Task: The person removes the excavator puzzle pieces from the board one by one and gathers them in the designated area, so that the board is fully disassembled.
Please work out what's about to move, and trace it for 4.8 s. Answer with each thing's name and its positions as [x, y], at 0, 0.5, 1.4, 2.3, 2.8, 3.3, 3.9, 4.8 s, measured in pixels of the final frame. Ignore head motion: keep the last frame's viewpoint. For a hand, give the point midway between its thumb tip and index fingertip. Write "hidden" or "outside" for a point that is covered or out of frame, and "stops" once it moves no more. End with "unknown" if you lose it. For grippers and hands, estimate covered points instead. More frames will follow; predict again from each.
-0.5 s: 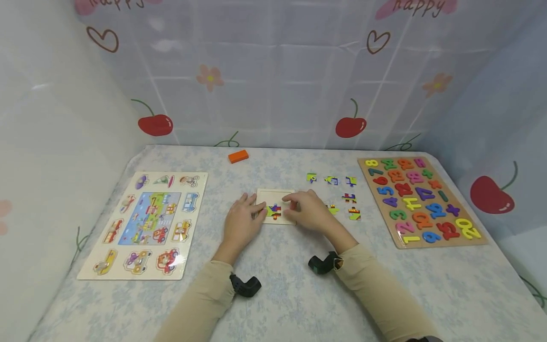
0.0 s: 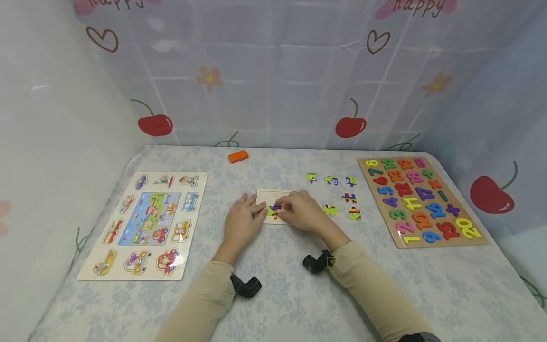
purple and red jigsaw piece: [274, 211] [276, 210] [315, 192] [332, 194] hidden hidden [332, 196] [332, 196]
right hand: [279, 210] [277, 211] [316, 191] [335, 191] [324, 187] [304, 189] [281, 197] [266, 208]

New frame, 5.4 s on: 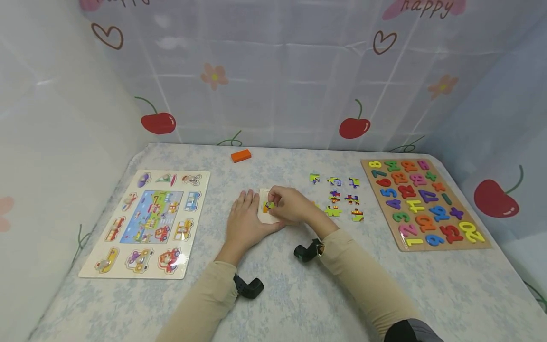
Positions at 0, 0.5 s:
green and yellow jigsaw piece: [268, 206] [298, 191]
right hand: [273, 207] [300, 191]

